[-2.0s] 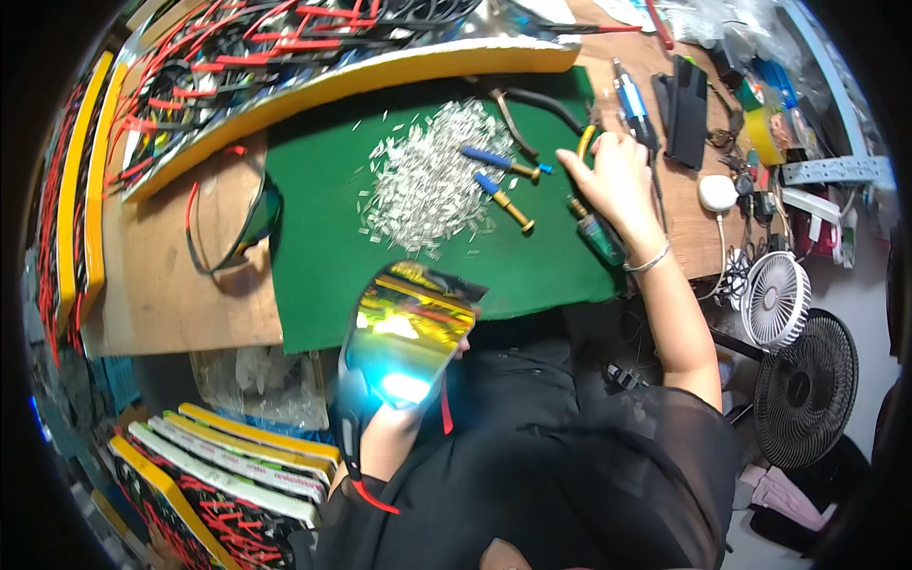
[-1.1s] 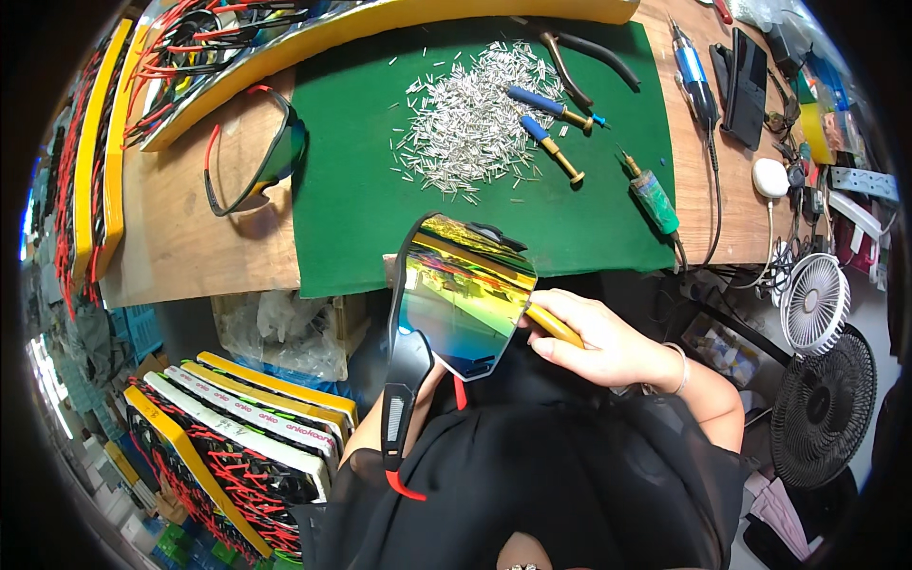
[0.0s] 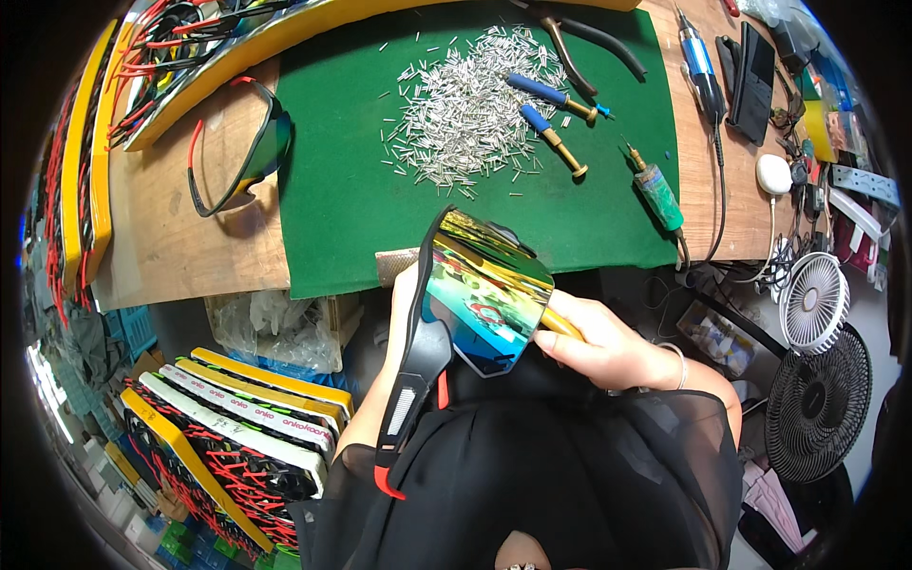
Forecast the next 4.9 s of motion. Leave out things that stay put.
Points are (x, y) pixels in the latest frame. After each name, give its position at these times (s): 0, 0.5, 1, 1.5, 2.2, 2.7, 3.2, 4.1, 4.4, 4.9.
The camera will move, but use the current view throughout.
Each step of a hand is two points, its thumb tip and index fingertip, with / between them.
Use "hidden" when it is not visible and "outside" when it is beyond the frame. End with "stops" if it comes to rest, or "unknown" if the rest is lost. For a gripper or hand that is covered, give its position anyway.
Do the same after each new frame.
mirrored sunglasses with red tips: (477, 292) (291, 306) (414, 235) (511, 266) (551, 243) (514, 237) (485, 240) (486, 249) (492, 253) (494, 255)
yellow-handled cutting pliers: (556, 322) (551, 365) (679, 111) (664, 105) stops
left hand: (459, 267)/(467, 268) (388, 251)/(410, 263) (485, 244)/(505, 262) (511, 263)/(528, 266) (517, 289)/(531, 269) (508, 285)/(530, 287) (511, 274)/(530, 293) stops
right hand: (536, 342)/(527, 325) (556, 388)/(550, 352) (662, 134)/(687, 105) (564, 270)/(553, 219) (557, 250)/(539, 242) (547, 252)/(532, 247) (543, 257)/(537, 250) (561, 218)/(555, 178) (558, 209)/(551, 171) (555, 202)/(544, 159)

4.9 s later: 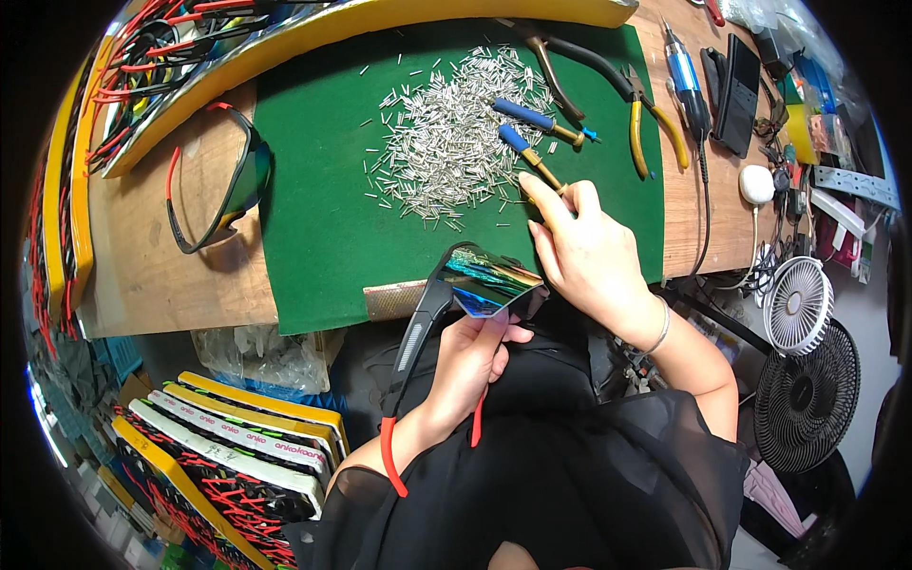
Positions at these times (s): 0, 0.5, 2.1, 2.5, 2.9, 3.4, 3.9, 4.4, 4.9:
mirrored sunglasses with red tips: (482, 281) (487, 270) (466, 276) (466, 279) (467, 277) (471, 273) (433, 284) (457, 281) (465, 282)
right hand: (543, 227)/(532, 185) (585, 270)/(567, 227) (540, 222)/(534, 183) (538, 224)/(533, 186) (534, 220)/(526, 178) (590, 274)/(569, 228) (528, 251)/(518, 198) (556, 255)/(545, 216) (561, 249)/(552, 208)

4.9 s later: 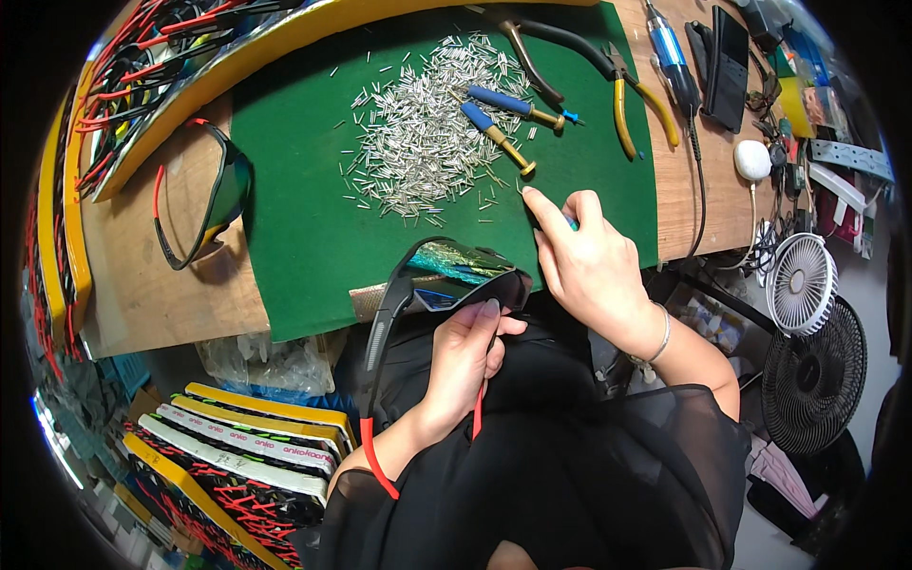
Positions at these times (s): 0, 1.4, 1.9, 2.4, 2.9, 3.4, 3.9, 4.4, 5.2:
mirrored sunglasses with red tips: (453, 278) (455, 267) (456, 267) (462, 263) (447, 276) (449, 267) (435, 268) (422, 280) (445, 284)
green electric screwdriver: (573, 225) (566, 327) (556, 321) (556, 319) (557, 318) (560, 314) (557, 307) (557, 302) (551, 302)
right hand: (549, 238)/(536, 197) (558, 331)/(532, 309) (555, 322)/(546, 304) (552, 319)/(553, 308) (545, 320)/(553, 308) (547, 320)/(552, 296) (546, 317)/(552, 286) (542, 312)/(548, 278) (536, 313)/(541, 275)

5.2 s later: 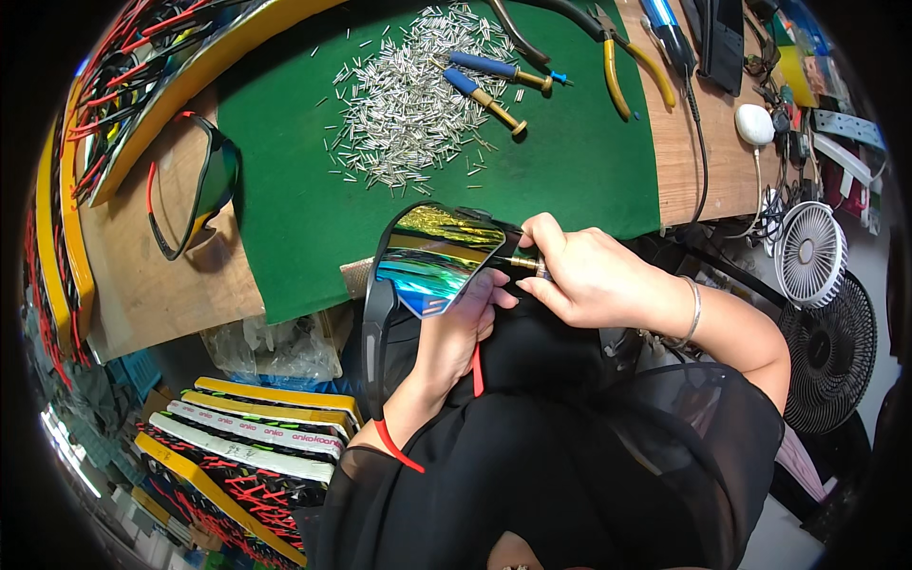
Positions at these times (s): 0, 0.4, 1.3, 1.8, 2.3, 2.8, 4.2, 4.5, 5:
mirrored sunglasses with red tips: (439, 256) (436, 241) (449, 242) (412, 282) (371, 321) (230, 346) (179, 274) stops
mirrored sunglasses with red tips: (208, 185) (208, 185) (208, 185) (208, 185) (208, 185) (266, 239) (450, 297) (505, 327) (517, 307)
green electric screwdriver: (546, 268) (541, 267) (609, 161) stops
left hand: (482, 271)/(501, 278) (480, 270)/(502, 277) (483, 263)/(507, 266) (361, 231)/(377, 203) (352, 265)/(356, 229) (181, 352)/(182, 337) (435, 238)/(433, 191) (505, 264)/(528, 240) (510, 265)/(525, 236)
right hand: (533, 282)/(537, 242) (533, 287)/(536, 241) (487, 219)/(473, 203) (456, 268)/(475, 257) (281, 207)/(288, 196) (348, 201)/(330, 196) (579, 372)/(549, 368) (492, 216)/(490, 194) (514, 210)/(512, 200)

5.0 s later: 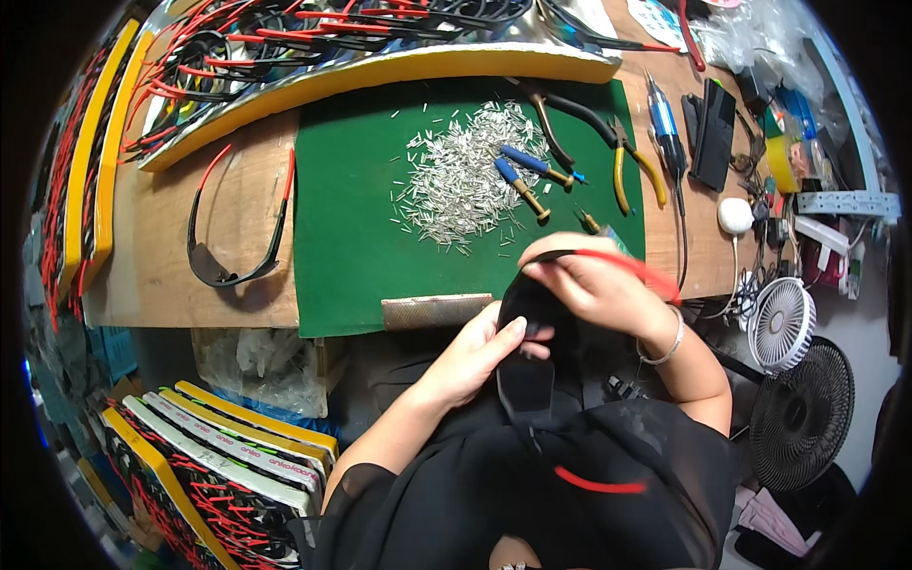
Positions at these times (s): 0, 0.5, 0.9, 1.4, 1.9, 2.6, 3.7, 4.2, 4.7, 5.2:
mirrored sunglasses with red tips: (527, 349) (527, 280) (442, 289) (442, 292) (442, 293) (443, 292) (445, 278) (461, 284) (376, 331) (257, 261)
blue and brass screwdriver: (522, 188) (522, 188) (508, 169) (587, 292) (544, 317) (534, 316) (580, 283) (533, 257) (429, 271) (479, 115)
left hand: (525, 316)/(536, 298) (505, 324)/(526, 326) (499, 328)/(519, 335) (497, 321)/(516, 335) (496, 319)/(515, 333) (498, 317)/(518, 333) (505, 321)/(521, 329) (511, 315)/(527, 320) (287, 286)/(288, 265) (192, 265)/(195, 252)
right hand: (536, 272)/(535, 264) (572, 281)/(519, 198) (505, 174)/(520, 164) (592, 294)/(593, 288) (547, 323)/(550, 314) (544, 327)/(554, 322) (573, 305)/(571, 285) (515, 276)/(517, 270) (424, 285)/(427, 267) (492, 131)/(475, 101)

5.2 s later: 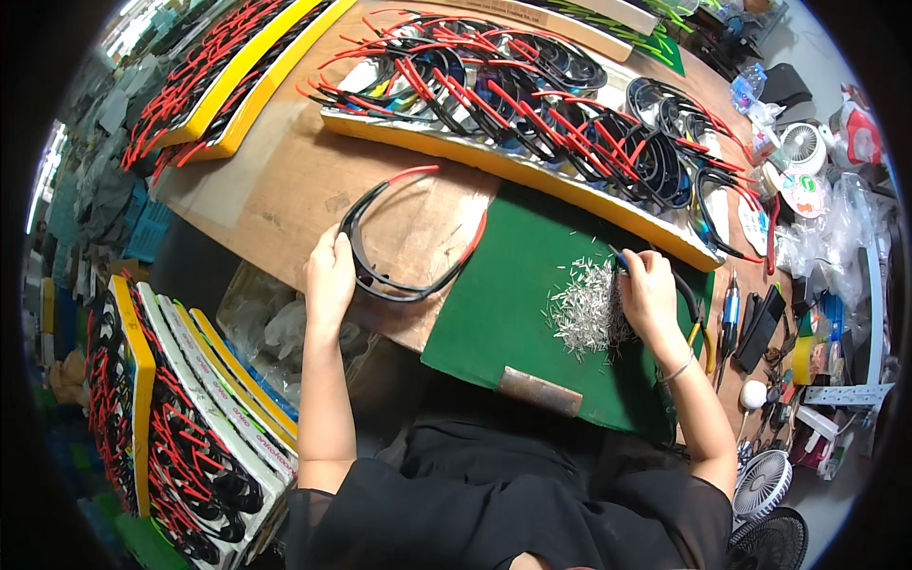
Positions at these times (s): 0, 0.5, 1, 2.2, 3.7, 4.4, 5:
mirrored sunglasses with red tips: (406, 278) (395, 266) (640, 93) (620, 68) hidden hidden hidden
mirrored sunglasses with red tips: (392, 271) (384, 269) (627, 105) (612, 74) hidden hidden hidden
mirrored sunglasses with red tips: hidden hidden hidden outside (376, 248) (607, 424) (590, 448)
mirrored sunglasses with red tips: hidden hidden hidden outside (444, 246) stops
left hand: (340, 234)/(341, 224) (340, 247)/(344, 242) (501, 86)/(493, 66) outside (379, 316)/(383, 304) (562, 425)/(584, 412) (600, 414)/(600, 407)
right hand: (627, 277)/(627, 251) (411, 296)/(418, 286) (635, 147)/(655, 146) (599, 91)/(600, 91) (611, 385)/(612, 360) (650, 454)/(651, 447) (633, 385)/(638, 366)

